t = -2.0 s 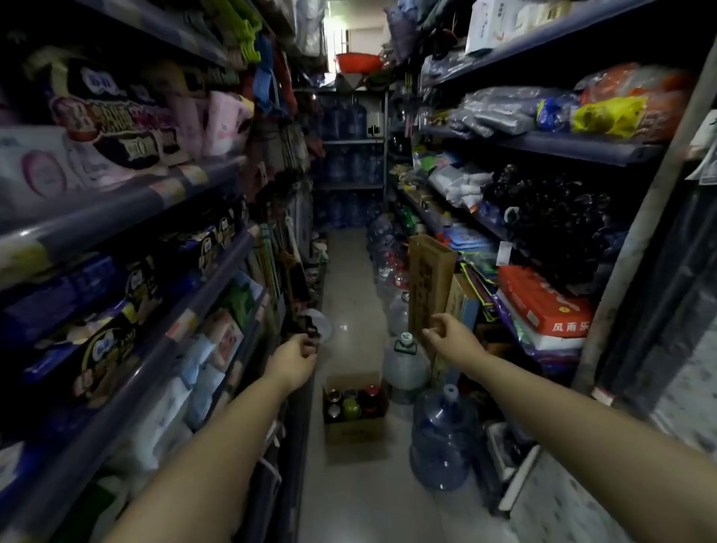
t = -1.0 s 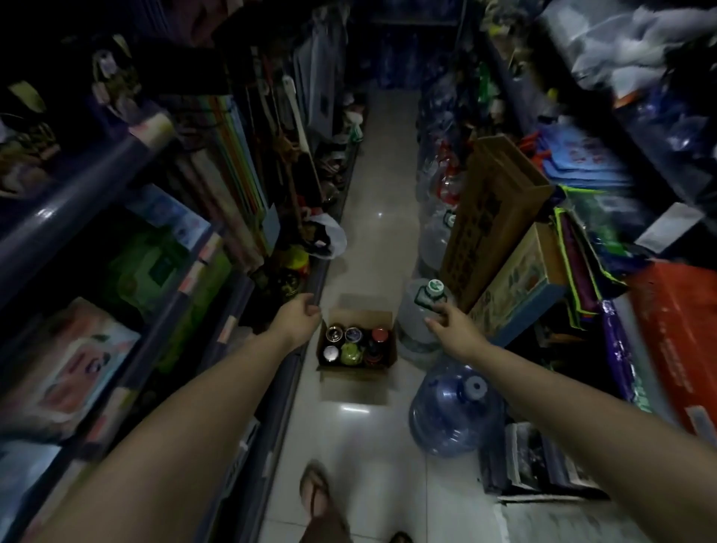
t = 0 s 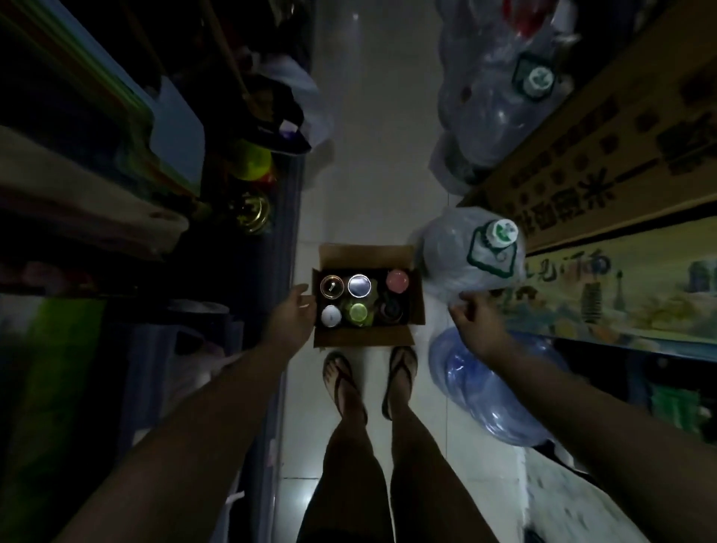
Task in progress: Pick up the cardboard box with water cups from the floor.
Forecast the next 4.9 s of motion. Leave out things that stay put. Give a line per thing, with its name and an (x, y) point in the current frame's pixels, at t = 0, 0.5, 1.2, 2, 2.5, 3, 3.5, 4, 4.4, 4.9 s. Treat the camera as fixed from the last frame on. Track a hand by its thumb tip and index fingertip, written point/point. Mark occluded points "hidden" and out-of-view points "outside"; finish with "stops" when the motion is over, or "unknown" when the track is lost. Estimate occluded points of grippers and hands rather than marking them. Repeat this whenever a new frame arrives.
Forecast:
open cardboard box: (366, 299) (366, 299) (369, 306) (415, 335) (577, 485) outside outside outside outside outside
red vacuum flask: (397, 281) (397, 281) (397, 281) (500, 295) outside outside outside outside outside hidden
clear bottle with black and orange lid: (391, 310) hidden hidden (479, 363) outside outside outside outside outside outside
lime green sports bottle: (358, 312) (358, 312) (358, 312) (399, 336) (600, 534) outside outside outside outside outside
dark navy tumbler: (358, 286) (358, 286) (358, 286) (409, 267) (677, 444) outside outside outside hidden hidden
gold thermos: (332, 287) (332, 287) (332, 287) (345, 284) (580, 428) outside outside outside outside outside
glass bottle with silver lid: (330, 316) (330, 316) (330, 316) (326, 346) (489, 496) outside outside outside outside outside
left hand: (313, 303)/(305, 288) (318, 296)/(306, 281) (307, 299)/(303, 276) (272, 291)/(268, 234) (465, 378)/(553, 306) outside outside unknown
right hand: (450, 307)/(459, 301) (422, 297)/(434, 291) (421, 293)/(429, 275) (601, 350)/(627, 304) outside unknown

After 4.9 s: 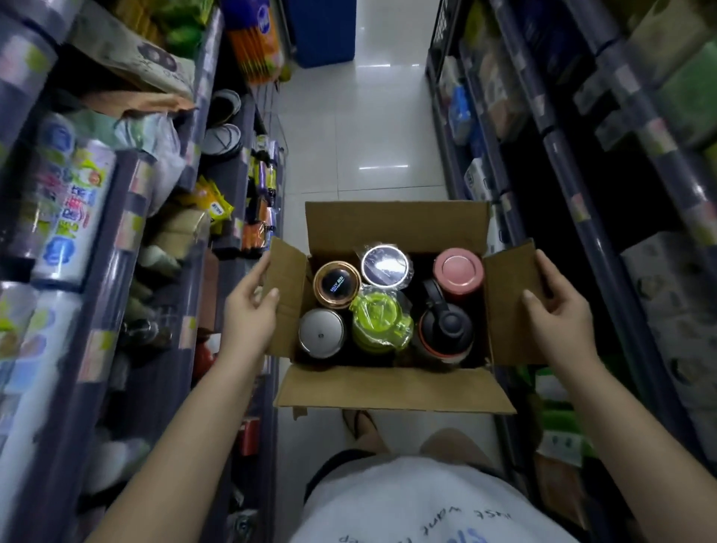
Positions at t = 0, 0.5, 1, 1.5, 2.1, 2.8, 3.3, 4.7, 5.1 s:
open cardboard box: (395, 308) (384, 225) (377, 159) (331, 145) (280, 207) (370, 343) (388, 390) (371, 402) (378, 402)
red vacuum flask: (458, 272) (437, 175) (421, 97) (346, 75) (250, 148) (310, 342) (345, 418) (342, 424) (342, 425)
clear bottle with black and orange lid: (445, 331) (427, 233) (419, 154) (364, 125) (299, 163) (339, 301) (353, 375) (348, 395) (348, 396)
lime green sports bottle: (380, 320) (373, 221) (369, 147) (317, 131) (284, 182) (392, 320) (399, 385) (377, 395) (373, 392)
dark navy tumbler: (385, 268) (376, 173) (366, 101) (299, 96) (239, 183) (377, 367) (401, 424) (376, 419) (379, 421)
gold thermos: (337, 284) (334, 190) (331, 120) (273, 122) (253, 209) (426, 365) (434, 410) (400, 419) (400, 420)
glass bottle with silver lid: (320, 334) (321, 233) (325, 162) (285, 159) (294, 207) (444, 319) (435, 374) (400, 394) (400, 393)
left hand: (276, 290)/(270, 246) (281, 193)/(274, 149) (284, 134)/(275, 89) (242, 149)/(221, 123) (264, 262)/(227, 268) (477, 373)/(478, 417) (473, 397)/(484, 430) (427, 408)/(433, 431) (405, 416)/(411, 435)
right hand: (526, 289)/(539, 250) (492, 186)/(502, 153) (468, 96)/(471, 65) (389, 54)/(381, 25) (266, 100)/(235, 91) (268, 298)/(239, 322) (308, 399)/(300, 421) (317, 411)/(308, 427) (319, 410)/(308, 427)

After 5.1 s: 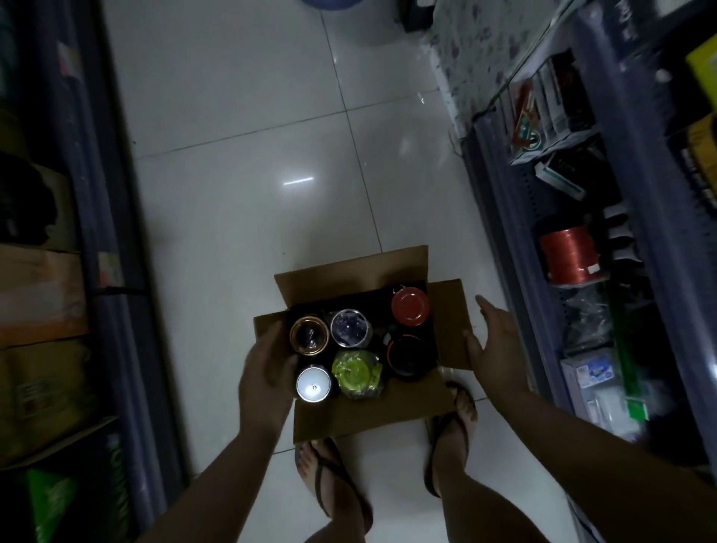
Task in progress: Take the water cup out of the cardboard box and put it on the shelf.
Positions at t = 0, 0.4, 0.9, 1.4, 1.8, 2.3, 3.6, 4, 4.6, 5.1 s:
red vacuum flask: (409, 307) (409, 307) (413, 309) (433, 305) hidden hidden hidden hidden hidden hidden
clear bottle with black and orange lid: (408, 355) (408, 355) (405, 361) (456, 393) hidden hidden hidden hidden hidden hidden
left hand: (297, 357)/(281, 325) (395, 302)/(381, 276) (428, 331)/(416, 283) (460, 338)/(444, 275) unknown
right hand: (466, 330)/(479, 297) (399, 363)/(420, 323) (397, 373)/(417, 334) (429, 414)/(465, 355) unknown

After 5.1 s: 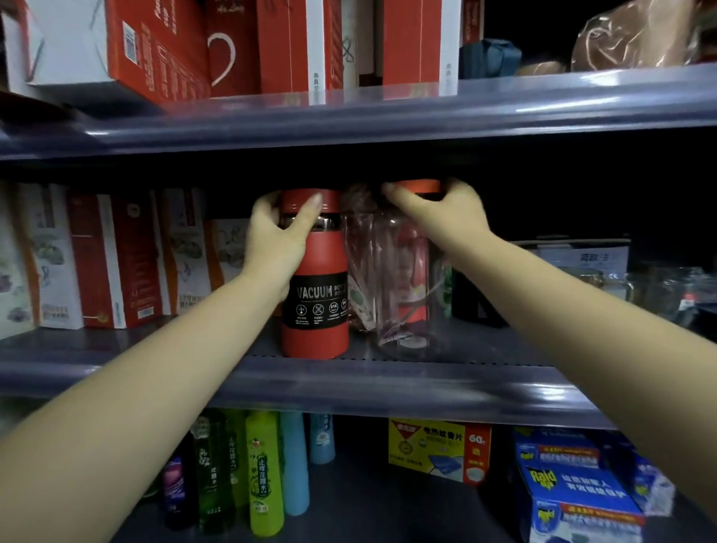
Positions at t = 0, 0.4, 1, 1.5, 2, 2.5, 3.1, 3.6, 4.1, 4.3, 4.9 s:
red vacuum flask: (314, 278) (319, 275) (292, 295) stops
left hand: (319, 201)/(295, 194) (322, 202)/(297, 195) (291, 273)/(266, 259) outside unknown
right hand: (384, 183)/(406, 187) (395, 186)/(415, 189) (444, 245)/(463, 214) outside unknown

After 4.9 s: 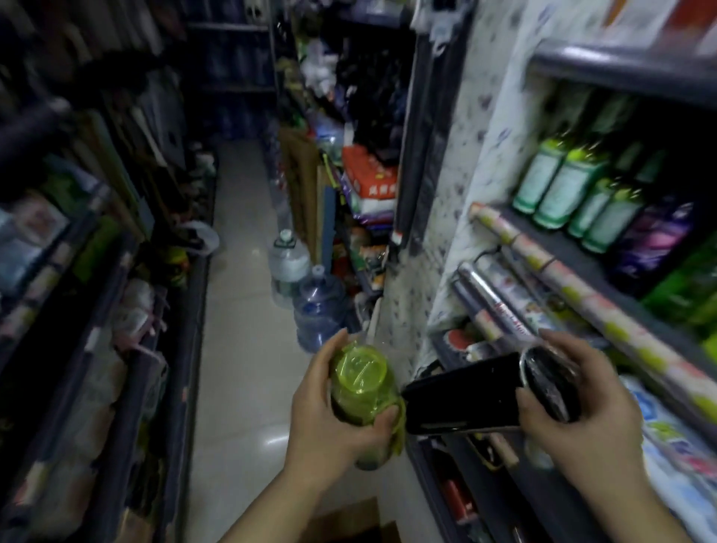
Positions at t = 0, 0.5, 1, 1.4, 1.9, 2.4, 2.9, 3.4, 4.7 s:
lime green sports bottle: (366, 397) (563, 145) outside outside outside outside outside outside outside
dark navy tumbler: (491, 392) outside outside hidden outside outside outside outside outside
left hand: (396, 414)/(353, 335) (552, 121)/(506, 51) outside unknown
right hand: (523, 403)/(538, 339) outside unknown

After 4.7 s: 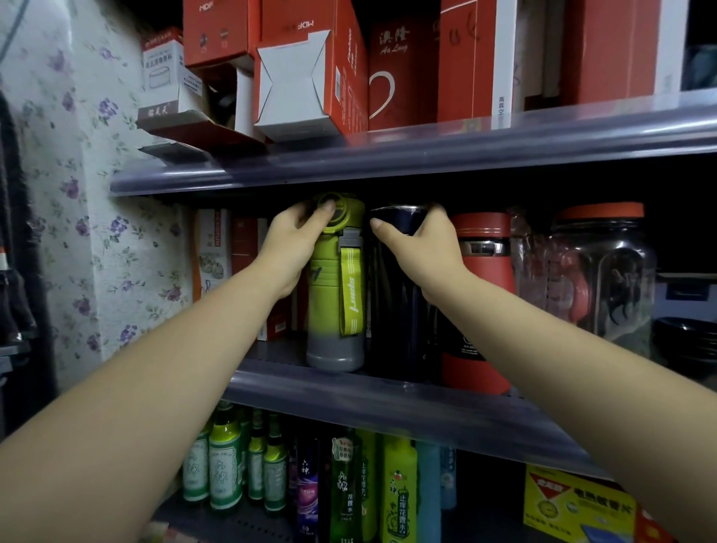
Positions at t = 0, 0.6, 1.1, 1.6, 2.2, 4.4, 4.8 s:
lime green sports bottle: (336, 283) (335, 284) (336, 279) (335, 279) (334, 308) stops
dark navy tumbler: (399, 293) (394, 290) (394, 285) (393, 286) (329, 366) hidden hidden
left hand: (335, 202)/(332, 200) (348, 264)/(316, 230) (353, 295)/(324, 253) (354, 301)/(323, 266) outside unknown
right hand: (376, 217)/(409, 211) (366, 256)/(422, 214) (368, 286)/(430, 247) (364, 306)/(426, 250) outside/(201, 491) unknown

